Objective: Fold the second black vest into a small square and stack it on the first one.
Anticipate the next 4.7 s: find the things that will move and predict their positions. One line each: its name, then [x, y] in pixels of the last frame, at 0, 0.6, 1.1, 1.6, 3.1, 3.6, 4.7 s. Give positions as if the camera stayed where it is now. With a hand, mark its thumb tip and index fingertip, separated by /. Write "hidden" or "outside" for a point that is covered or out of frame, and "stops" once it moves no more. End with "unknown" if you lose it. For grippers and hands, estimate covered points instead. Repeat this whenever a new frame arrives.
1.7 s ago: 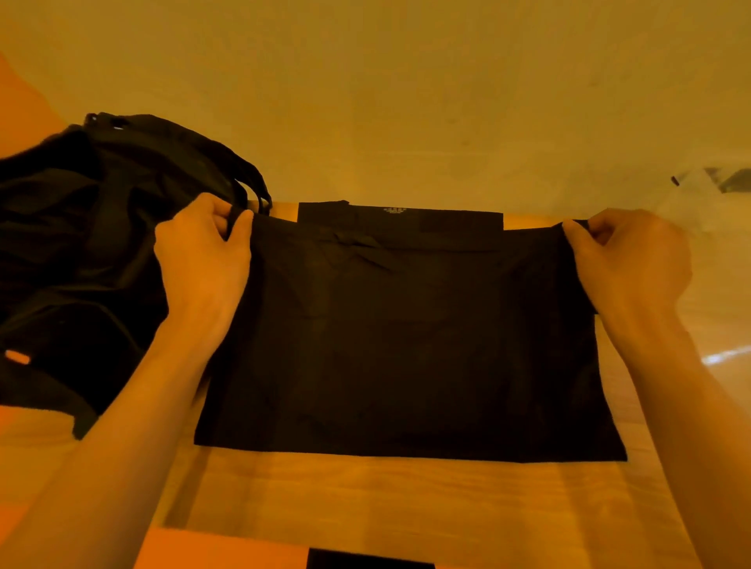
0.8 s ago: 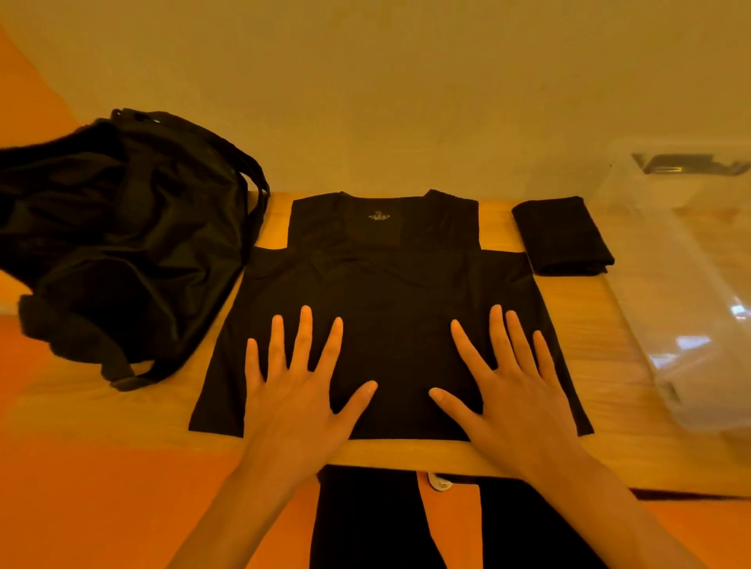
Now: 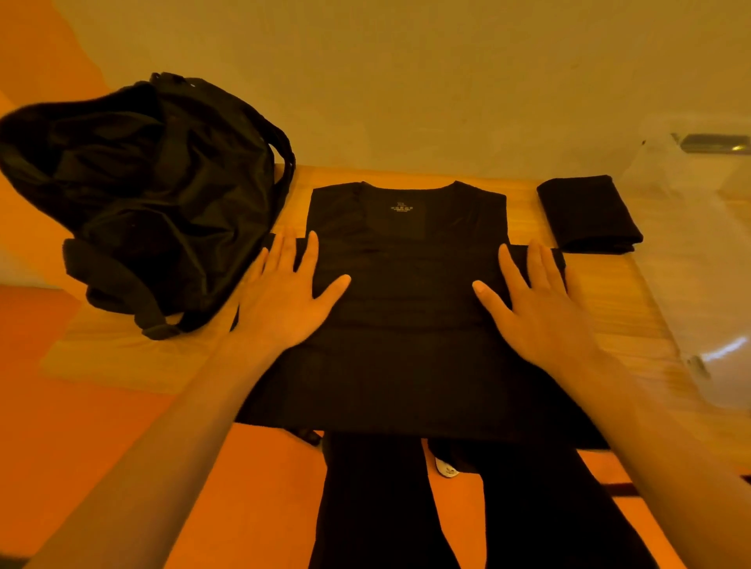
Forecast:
left hand: [347, 276]/[312, 231] [347, 341]/[309, 292] [324, 369]/[300, 307] [364, 274]/[332, 227] [425, 345]/[395, 280] [553, 311]/[573, 274] [432, 310]/[416, 253]
right hand: [479, 281]/[506, 244] [331, 264]/[305, 241] [277, 271]/[265, 243] [470, 271]/[478, 237] [503, 335]/[521, 286] [536, 373]/[569, 323] [476, 305]/[489, 254]

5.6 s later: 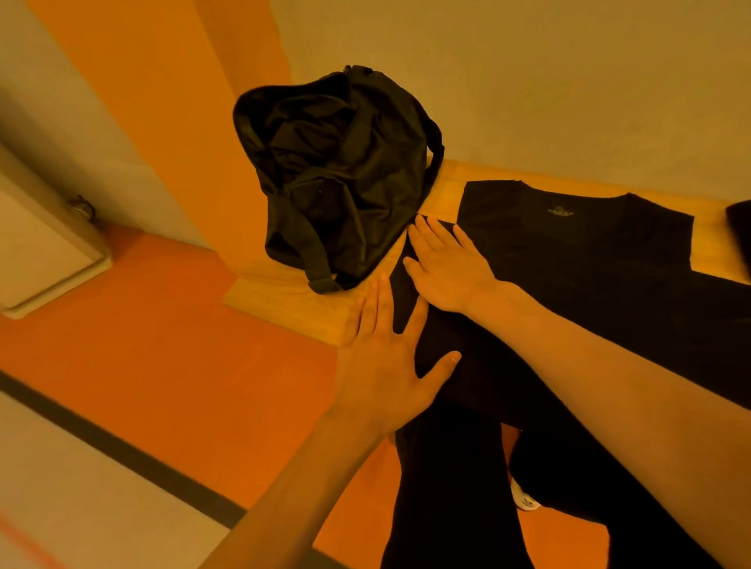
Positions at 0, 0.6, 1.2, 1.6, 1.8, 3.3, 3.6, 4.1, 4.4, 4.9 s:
black sleeveless vest: [563, 326] [549, 336] [545, 328] [550, 325] [562, 316] [586, 329] [592, 323] stops
left hand: [454, 348]/[423, 288] [505, 196]/[496, 185] [502, 178]/[492, 181] [501, 169]/[497, 174] [506, 157]/[499, 162] [491, 296]/[486, 293] [538, 257]/[527, 217] [513, 245]/[499, 208] [544, 273]/[525, 223] [552, 266]/[530, 219]
right hand: [405, 255]/[411, 220] [628, 214]/[638, 201] [637, 201]/[649, 205] [640, 194]/[648, 199] [666, 166]/[671, 175] [697, 352]/[685, 338] [578, 275]/[587, 243] [638, 268]/[656, 233] [560, 267]/[574, 228] [700, 294]/[687, 252]

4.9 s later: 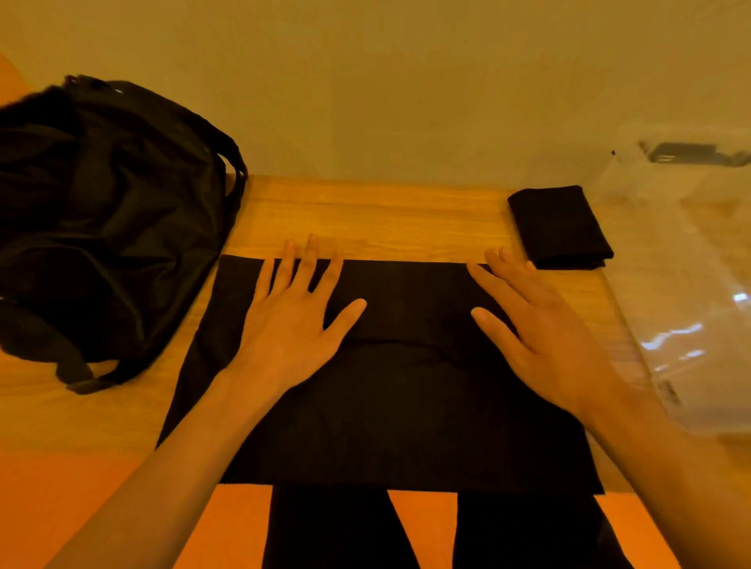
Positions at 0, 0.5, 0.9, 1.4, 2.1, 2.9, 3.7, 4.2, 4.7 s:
black sleeveless vest: [378, 370] [378, 370] [378, 370] [378, 370] [378, 370] [381, 408] [389, 418] [403, 432] [400, 349]
left hand: [360, 297]/[338, 244] [544, 339]/[560, 299] [549, 329]/[553, 277] [272, 403]/[224, 345] [251, 439]/[208, 376] [193, 466]/[191, 424] unknown
right hand: [478, 309]/[471, 260] [518, 416]/[522, 362] [525, 474]/[534, 397] [266, 312]/[268, 263] [207, 302]/[219, 257] [569, 490]/[567, 450] [648, 535]/[625, 489] [653, 400]/[635, 393] [586, 289]/[582, 282]

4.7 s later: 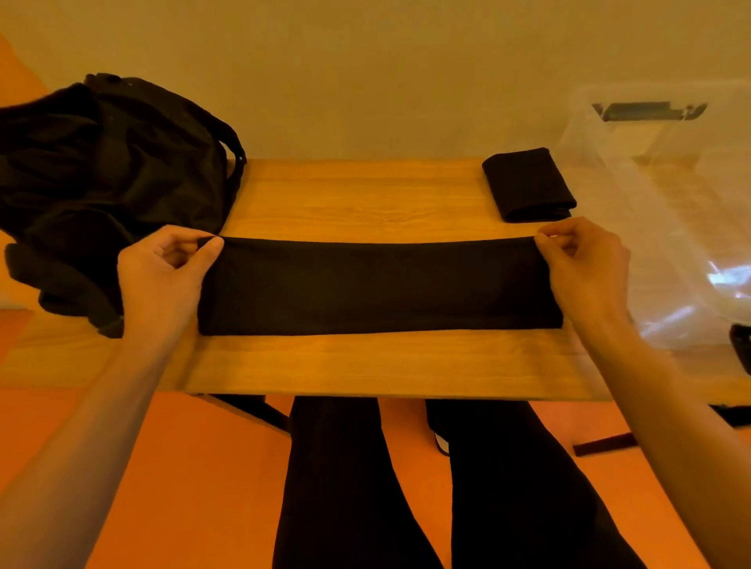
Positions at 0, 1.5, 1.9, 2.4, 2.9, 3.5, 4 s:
black sleeveless vest: [381, 286] [386, 287] [386, 287] [386, 287] [386, 287] [389, 291] [397, 294]
left hand: [219, 237]/[218, 233] [309, 283]/[277, 238] [311, 282]/[277, 236] [393, 283]/[356, 236] [292, 286]/[257, 243] [338, 266]/[284, 231] [367, 208]/[324, 173]
right hand: [546, 229]/[545, 225] [470, 279]/[479, 237] [480, 279]/[490, 236] [395, 272]/[403, 224] [482, 258]/[486, 224] [435, 313]/[418, 266] [416, 305]/[405, 246]

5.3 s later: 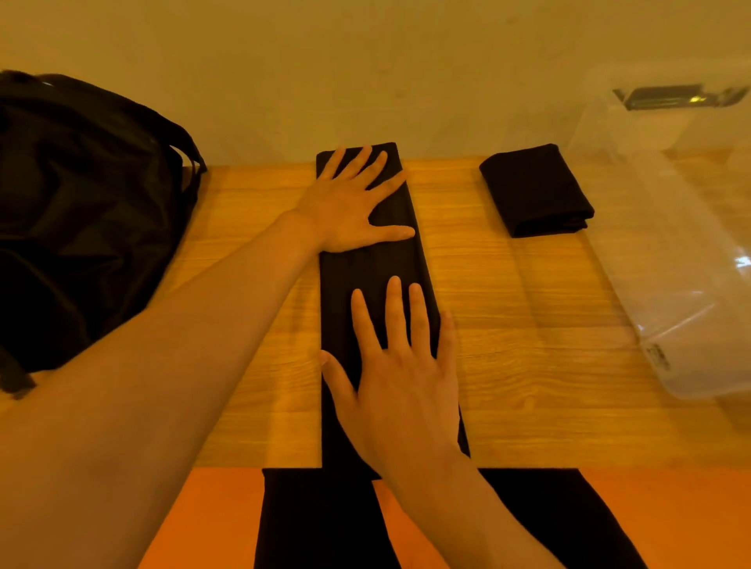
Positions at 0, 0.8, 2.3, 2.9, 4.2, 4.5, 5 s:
black sleeveless vest: [381, 299] [375, 322] [381, 296] [380, 295] [375, 303] stops
left hand: [414, 227]/[405, 168] [349, 489]/[365, 424] [333, 292]/[336, 305] [350, 358]/[326, 332] [329, 385]/[320, 412] [328, 382]/[317, 404] [387, 372]/[359, 298]
right hand: [323, 352]/[362, 292] [409, 477]/[411, 387] [427, 284]/[427, 306] [430, 315]/[434, 332] [308, 315]/[314, 304] [313, 319]/[326, 295] [407, 369]/[414, 299]

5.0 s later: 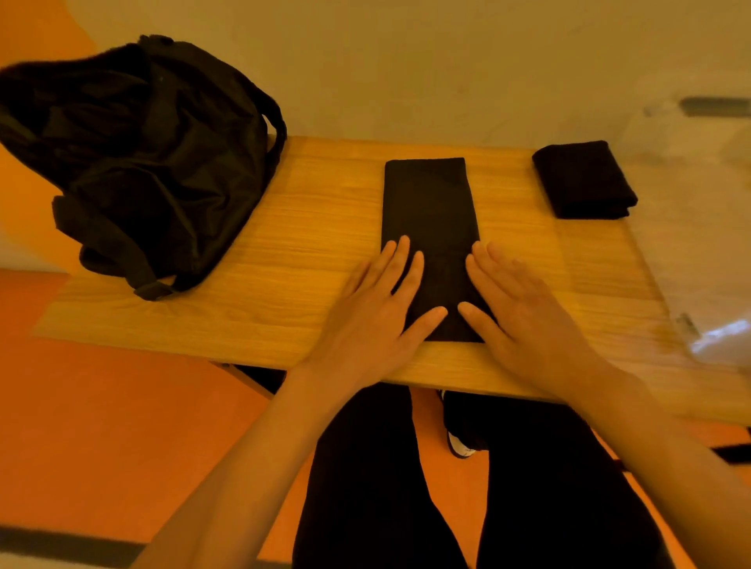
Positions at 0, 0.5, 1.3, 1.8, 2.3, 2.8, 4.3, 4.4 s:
black sleeveless vest: [432, 249] [432, 249] [432, 266] [434, 281] [434, 272] [435, 248] [438, 268] [438, 268]
left hand: [444, 305]/[421, 248] [441, 306]/[416, 247] [406, 153]/[388, 162] [399, 165]/[389, 162] [403, 157]/[392, 146] [403, 169]/[395, 146] [428, 242]/[426, 207] [418, 237]/[417, 204]
right hand: [463, 304]/[468, 256] [461, 303]/[464, 250] [444, 154]/[457, 153] [443, 161]/[462, 170] [447, 152]/[455, 157] [468, 171]/[464, 153] [463, 233]/[450, 201] [474, 228]/[458, 204]

